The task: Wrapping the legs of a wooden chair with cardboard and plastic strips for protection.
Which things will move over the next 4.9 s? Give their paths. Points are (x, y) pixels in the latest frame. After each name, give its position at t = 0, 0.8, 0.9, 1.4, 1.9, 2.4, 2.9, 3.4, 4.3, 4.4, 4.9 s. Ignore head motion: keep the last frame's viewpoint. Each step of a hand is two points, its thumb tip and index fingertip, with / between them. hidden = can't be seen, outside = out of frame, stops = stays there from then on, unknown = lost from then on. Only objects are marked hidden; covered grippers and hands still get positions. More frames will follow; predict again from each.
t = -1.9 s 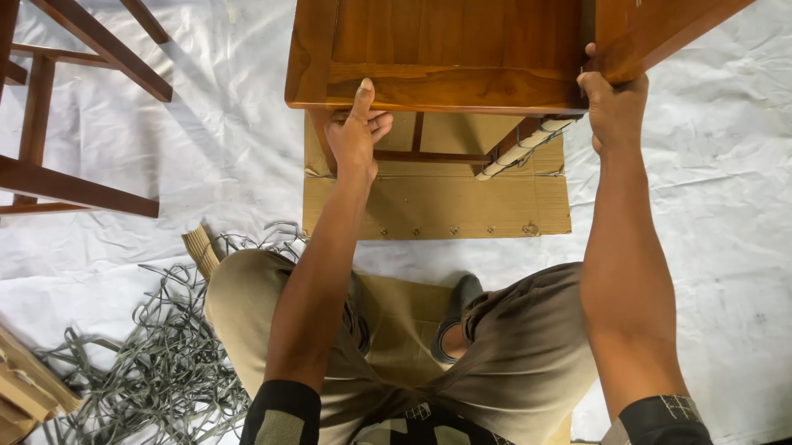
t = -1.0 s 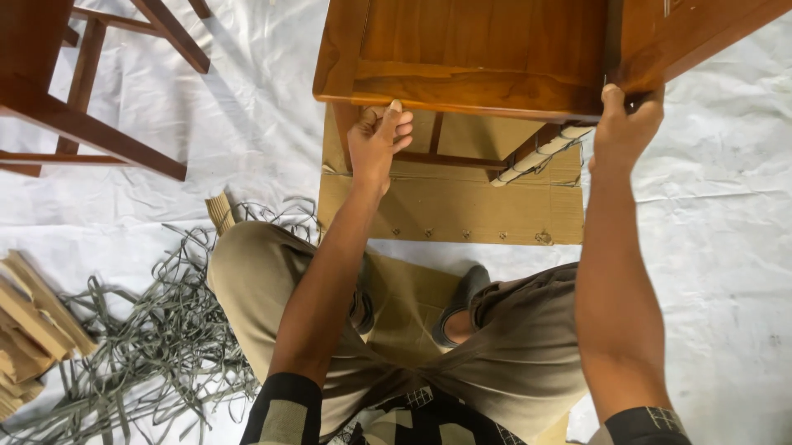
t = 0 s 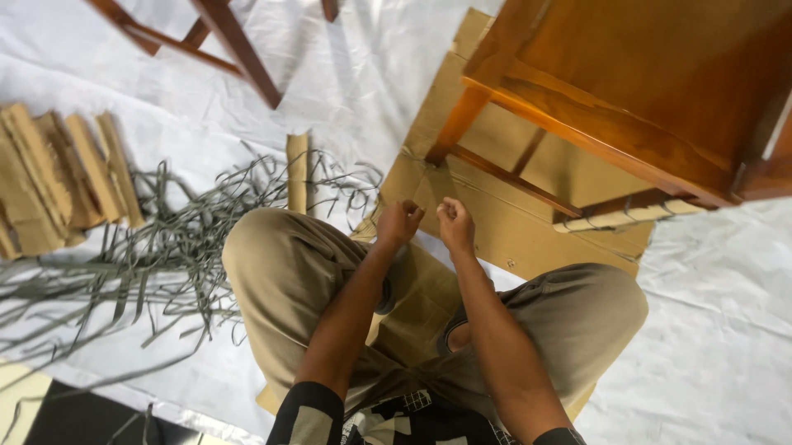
narrow corrugated cardboard strip: hidden (242, 268) (242, 268) (242, 268) (242, 268) (229, 218) (225, 192) (233, 235) (192, 215) (202, 205) (251, 198)
left hand: (421, 211)/(416, 213) (352, 229)/(353, 229) (347, 231)/(347, 230) (308, 223)/(310, 223) (312, 270)/(305, 271) (297, 241)/(294, 236) (300, 210)/(294, 199) (258, 212)/(245, 205) (202, 225)/(204, 222) (172, 232)/(179, 227) (117, 240)/(116, 238)
right hand: (438, 207)/(443, 199) (357, 223)/(357, 216) (352, 225)/(351, 217) (344, 246)/(343, 238) (348, 251)/(348, 245) (350, 248)/(350, 241) (313, 259)/(325, 233) (297, 282)/(310, 267) (244, 234)/(243, 208) (244, 239)/(242, 214) (239, 229)/(234, 211)

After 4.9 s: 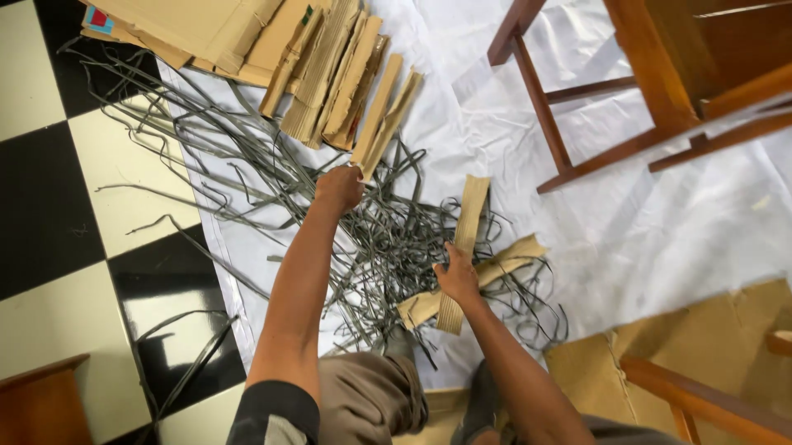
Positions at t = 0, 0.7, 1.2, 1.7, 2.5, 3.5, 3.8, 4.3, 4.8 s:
bunch of cardboard strips: (346, 87) (346, 87) (367, 95) (400, 134) (426, 193) (461, 186) stops
wide curled cardboard piece: hidden hidden hidden hidden hidden (429, 215) (468, 253) (550, 326) (671, 382)
left hand: (359, 186)/(358, 180) (360, 131)/(340, 92) (346, 139)/(346, 112) (368, 196)/(375, 166) (411, 264)/(401, 240) (407, 275)/(405, 249) (418, 324)/(414, 293) (441, 349)/(446, 327) (542, 349)/(564, 332)
right hand: (438, 263)/(447, 242) (419, 273)/(435, 231) (419, 275)/(433, 230) (421, 276)/(430, 232) (429, 306)/(431, 283) (453, 263)/(455, 250) (473, 271)/(462, 263) (529, 361)/(544, 346) (593, 386)/(614, 372)

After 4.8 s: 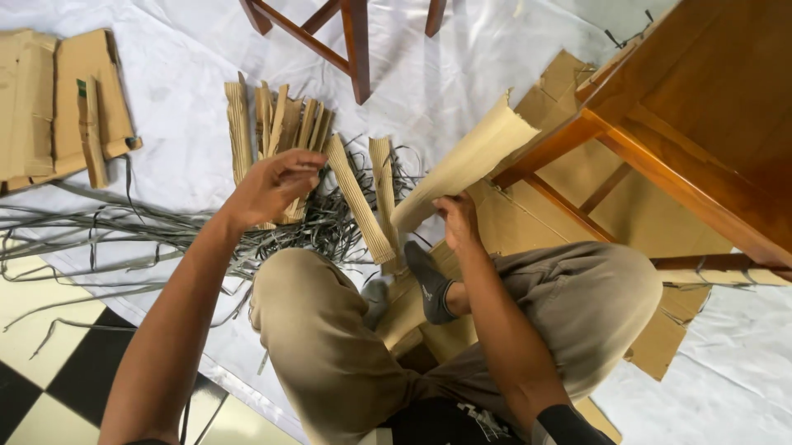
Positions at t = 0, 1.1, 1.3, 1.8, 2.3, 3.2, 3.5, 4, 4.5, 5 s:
wooden chair with cardboard-wrapped legs: (699, 136) (699, 136) (699, 136) (699, 136) (749, 174) (765, 170) (767, 174) (769, 168) (745, 145) (725, 153)
flat cardboard sheet with staples: (582, 210) (582, 210) (582, 210) (582, 210) (582, 210) (582, 210) (565, 248) (559, 242) (550, 229) (552, 223)
wide curled cardboard piece: (468, 163) (539, 157) (539, 151) (540, 155) (535, 168) (542, 170) (548, 170) (548, 179) (553, 183) (562, 205)
left hand: (315, 182)/(325, 163) (547, 176)/(546, 143) (536, 168)/(540, 135) (543, 164)/(552, 121) (552, 176)/(563, 138) (558, 180)/(568, 151) (565, 181)/(576, 152) (566, 194)/(571, 164) (575, 203)/(571, 175) (576, 230)/(574, 193)
right hand: (430, 203)/(439, 185) (528, 200)/(544, 187) (571, 209)/(581, 195) (635, 205)/(655, 209) (703, 243)/(724, 269) (754, 255)/(710, 257) (706, 212)/(707, 255) (722, 213)/(743, 236) (744, 205)/(750, 208) (763, 221)/(748, 218)

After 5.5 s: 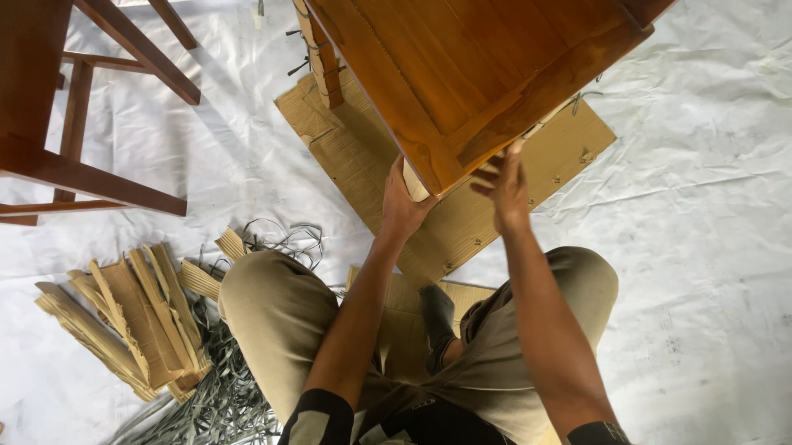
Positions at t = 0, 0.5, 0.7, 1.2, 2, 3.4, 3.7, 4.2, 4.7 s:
narrow corrugated cardboard strip: (202, 282) (202, 282) (202, 282) (202, 282) (202, 282) (164, 310) (176, 289) stops
wide curled cardboard piece: (415, 183) (419, 197) (417, 200) (395, 190) stops
short gray plastic strip: hidden hidden hidden hidden hidden (295, 283) (294, 282) (316, 258) (372, 251)
left hand: (440, 197)/(406, 153) (437, 220)/(396, 170) (433, 229)/(390, 180) (380, 262)/(368, 241) (308, 309)/(286, 297) (269, 309)/(251, 313) (289, 294)/(286, 293) (316, 256)/(323, 255) (371, 247)/(379, 258)
right hand: (520, 146)/(503, 147) (443, 222)/(444, 199) (444, 230)/(446, 205) (398, 269)/(399, 260) (328, 302)/(331, 294) (298, 300)/(286, 279) (305, 280)/(302, 268) (327, 289)/(325, 288) (377, 266)/(375, 263)

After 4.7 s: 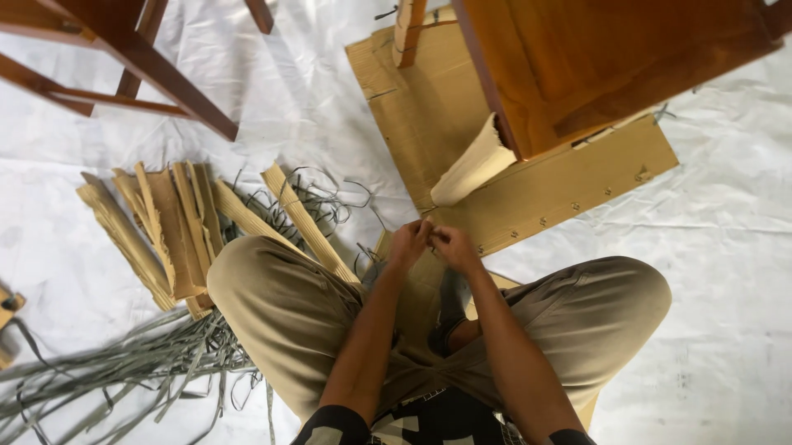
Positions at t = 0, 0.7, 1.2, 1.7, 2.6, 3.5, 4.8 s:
wide curled cardboard piece: (474, 167) (474, 167) (474, 167) (474, 167) (489, 150) (482, 153) (489, 147)
short gray plastic strip: (428, 225) (466, 195) (480, 216) (461, 222) (519, 190) (478, 165) (458, 143)
left hand: (429, 220)/(431, 233) (458, 212)/(458, 208) (477, 228)/(469, 221) (455, 206)/(457, 211) (497, 168)/(487, 118) (474, 154)/(483, 126) (469, 137)/(468, 141)
right hand: (431, 240)/(429, 237) (478, 216)/(477, 217) (482, 210)/(484, 210) (465, 225)/(464, 228) (530, 153)/(521, 156) (488, 175)/(508, 131) (473, 162)/(532, 132)

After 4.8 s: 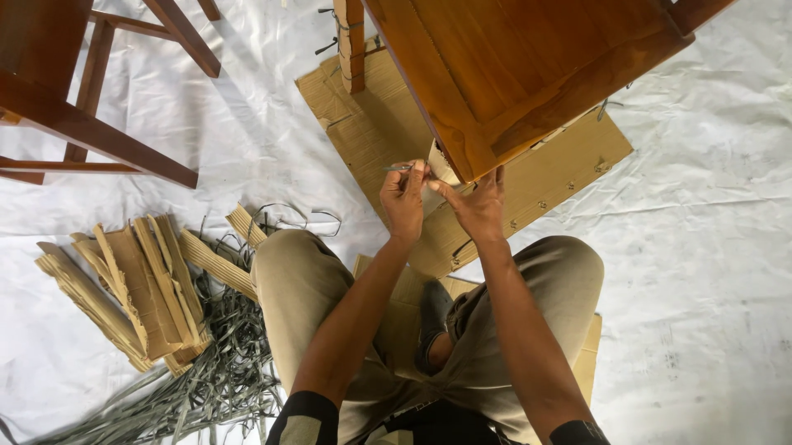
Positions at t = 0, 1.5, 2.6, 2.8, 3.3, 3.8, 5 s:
short gray plastic strip: (411, 169) (430, 188) (439, 185) stops
left hand: (420, 162)/(420, 166) (434, 198)/(434, 199) (435, 201)/(439, 196) (437, 198)/(439, 195) (436, 193)/(430, 198) (434, 189)/(432, 196) (431, 178)/(441, 189)
right hand: (427, 186)/(480, 150) (424, 235)/(428, 229) (444, 201)/(442, 193) (452, 200)/(445, 192) (442, 201)/(438, 193) (442, 204)/(435, 194) (444, 191)/(445, 199)

